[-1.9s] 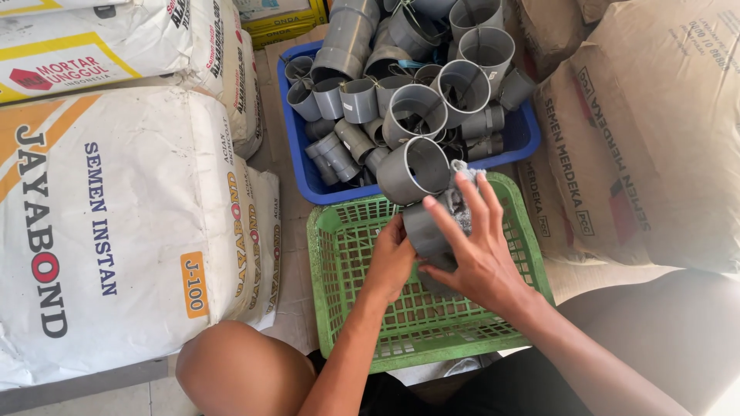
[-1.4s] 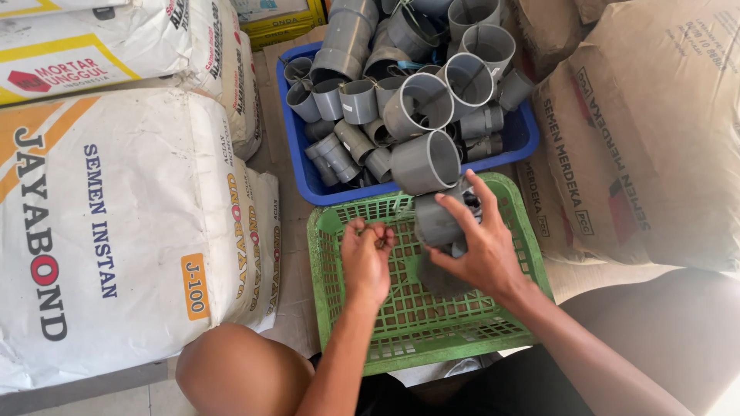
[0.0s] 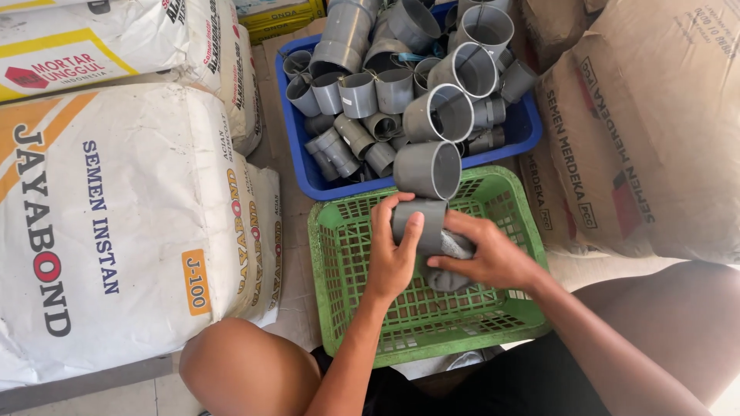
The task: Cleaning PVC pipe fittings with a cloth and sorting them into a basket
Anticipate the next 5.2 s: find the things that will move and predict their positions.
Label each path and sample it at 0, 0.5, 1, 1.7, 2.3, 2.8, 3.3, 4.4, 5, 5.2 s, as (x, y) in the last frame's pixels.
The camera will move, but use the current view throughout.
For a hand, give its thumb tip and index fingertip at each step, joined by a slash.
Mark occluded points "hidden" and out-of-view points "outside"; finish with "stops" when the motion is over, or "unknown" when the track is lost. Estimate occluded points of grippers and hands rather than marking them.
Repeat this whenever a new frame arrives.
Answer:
grey cloth: (451, 257) (416, 228) (420, 221) (435, 246) (431, 229) (411, 241) (404, 226) (439, 268) (563, 228) (571, 227)
left hand: (418, 214)/(411, 197) (385, 222)/(414, 190) (393, 215)/(410, 193) (438, 241)/(409, 205) (425, 241)/(413, 196) (381, 234)/(384, 226) (421, 210)/(428, 204) (382, 195)/(398, 192) (397, 202)/(371, 175) (406, 205)/(376, 176)
right hand: (435, 262)/(423, 231) (423, 267)/(423, 209) (446, 220)/(439, 199) (461, 210)/(468, 181) (459, 215)/(464, 183) (463, 204)/(449, 200) (456, 202)/(440, 209) (473, 300)/(455, 229) (632, 237)/(593, 144) (662, 194)/(656, 131)

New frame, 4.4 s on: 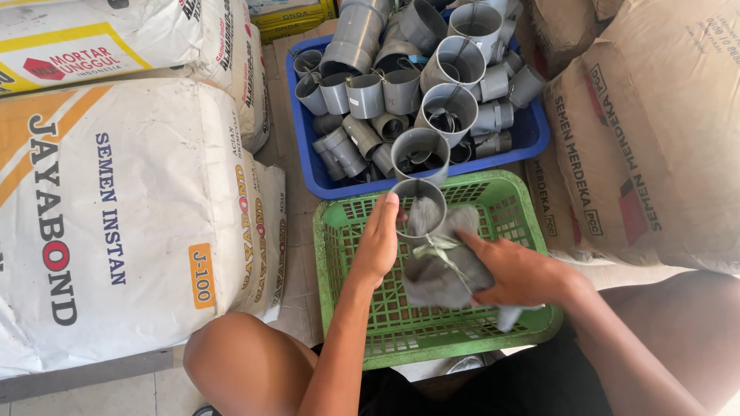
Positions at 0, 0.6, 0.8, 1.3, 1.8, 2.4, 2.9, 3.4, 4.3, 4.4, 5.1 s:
grey cloth: (445, 268) (573, 231) (582, 230) (420, 213) (432, 205) (469, 221) (464, 209) (450, 226) (468, 226) (468, 224) (385, 203)
left hand: (391, 193)/(407, 191) (407, 201)/(381, 174) (416, 204)/(385, 175) (395, 206)/(390, 189) (401, 222)/(388, 182) (379, 205)/(371, 187) (403, 209)/(406, 184) (404, 200)/(417, 185) (434, 214)/(438, 193) (435, 210)/(434, 197) (364, 209)/(350, 200)
right hand: (479, 302)/(462, 230) (644, 241)/(606, 148) (675, 199)/(670, 136) (430, 258)/(439, 206) (441, 237)/(454, 182) (500, 220)/(512, 180) (448, 247)/(467, 208) (476, 227)/(476, 198) (428, 258)/(451, 220) (431, 252)/(464, 204) (435, 231)/(463, 181)

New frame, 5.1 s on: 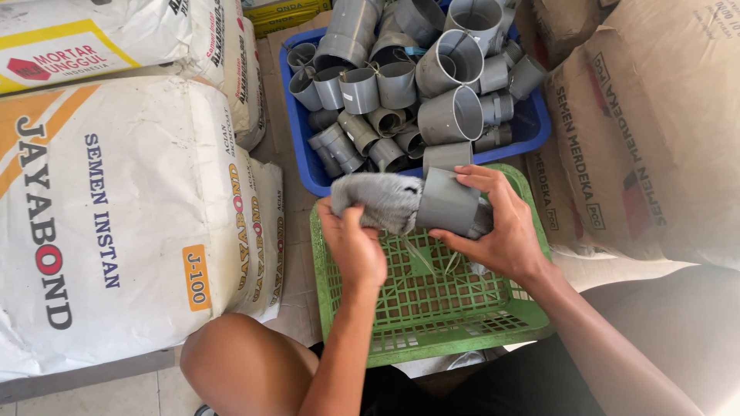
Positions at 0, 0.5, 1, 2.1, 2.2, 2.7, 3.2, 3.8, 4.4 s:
grey cloth: (382, 201) (396, 204) (478, 182) (475, 217) (479, 215) (457, 226) (583, 203) (448, 229) (426, 270)
left hand: (361, 208)/(347, 198) (406, 196)/(412, 205) (413, 207)/(408, 174) (397, 199)/(411, 200) (397, 199)/(402, 197) (401, 199)/(416, 208) (383, 192)/(392, 201) (401, 196)/(414, 203) (389, 184)/(402, 181)
right hand: (433, 230)/(460, 179) (443, 224)/(473, 158) (502, 229)/(496, 151) (444, 235)/(468, 222) (444, 235)/(470, 219) (446, 237)/(453, 218) (719, 175)/(690, 140) (456, 273)/(436, 240) (427, 270)/(414, 223)

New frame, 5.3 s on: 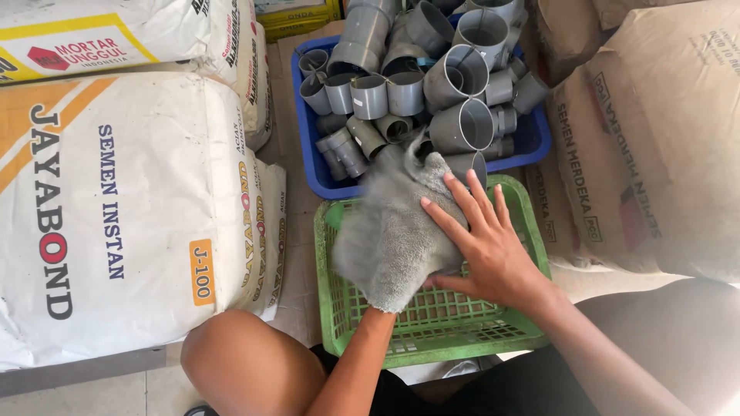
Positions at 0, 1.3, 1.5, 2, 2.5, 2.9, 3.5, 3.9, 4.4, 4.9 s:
grey cloth: (399, 229) (409, 215) (431, 220) (433, 226) (439, 225) (408, 201) (426, 231) (417, 225) (412, 232) (391, 196)
left hand: (414, 212)/(424, 211) (441, 241)/(427, 216) (430, 223)/(415, 205) (413, 219)/(411, 198) (465, 267)/(450, 288) (426, 222)/(429, 217) (431, 229)/(442, 254) (435, 205)/(445, 204) (374, 197)/(401, 200) (428, 192)/(420, 222)
right hand: (422, 285)/(423, 202) (463, 246)/(437, 195) (491, 217)/(497, 183) (469, 213)/(448, 216) (489, 212)/(482, 203) (467, 207)/(453, 195) (478, 211)/(467, 217) (461, 215)/(457, 232) (470, 211)/(483, 210) (440, 235)/(443, 219)

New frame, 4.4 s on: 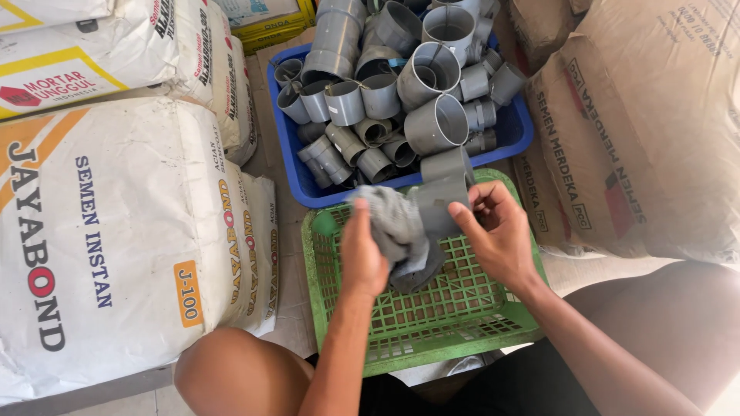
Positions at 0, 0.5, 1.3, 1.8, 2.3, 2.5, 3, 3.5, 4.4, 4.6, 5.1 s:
grey cloth: (399, 233) (373, 200) (402, 223) (413, 231) (440, 266) (442, 258) (491, 265) (454, 184) (440, 197) stops
tied string of grey PVC couplings: (436, 125) (430, 126) (437, 125) (448, 122) (434, 124) (433, 123) (428, 124) (428, 127) stops
left hand: (358, 201)/(385, 202) (408, 193)/(404, 223) (395, 209)/(409, 241) (402, 225)/(413, 235) (413, 209)/(423, 186) (401, 205)/(418, 188) (399, 209)/(422, 209) (412, 218)/(421, 227) (421, 204)/(420, 201) (425, 204)/(422, 204) (424, 214)/(418, 227)
right hand: (454, 208)/(468, 205) (426, 235)/(427, 218) (468, 202)/(467, 188) (494, 182)/(491, 169) (486, 186)/(478, 178) (503, 224)/(495, 201) (527, 272)/(515, 255) (442, 250)/(440, 229) (440, 231)/(459, 203) (393, 338)/(365, 287) (403, 283)/(392, 260)

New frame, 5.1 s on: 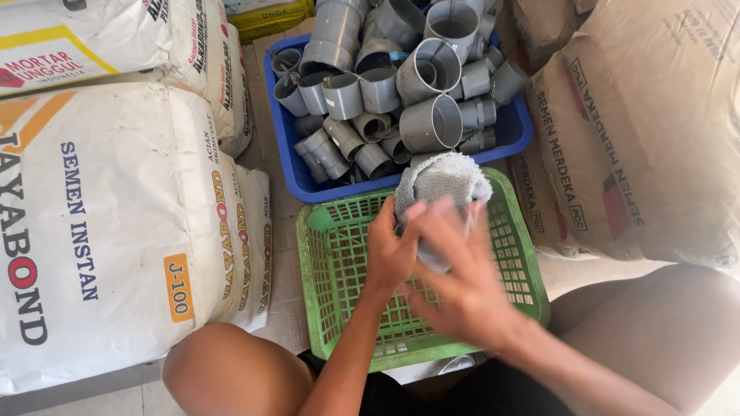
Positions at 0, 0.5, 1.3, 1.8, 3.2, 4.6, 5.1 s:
grey cloth: (442, 191) (441, 206) (425, 228) (418, 174) (434, 229) (584, 137) (395, 198)
tied string of grey PVC couplings: (430, 125) (432, 121) (430, 121) (443, 113) (430, 123) stops
left hand: (425, 210)/(418, 223) (375, 190)/(398, 185) (383, 196)/(399, 192) (384, 210)/(415, 197) (401, 227)/(401, 196) (409, 213)/(418, 199) (391, 200)/(415, 209)
right hand: (403, 279)/(393, 256) (447, 251)/(418, 257) (456, 233)/(438, 209) (417, 237)/(407, 203) (474, 229)/(464, 233) (534, 193)/(545, 166) (446, 243)/(432, 215)

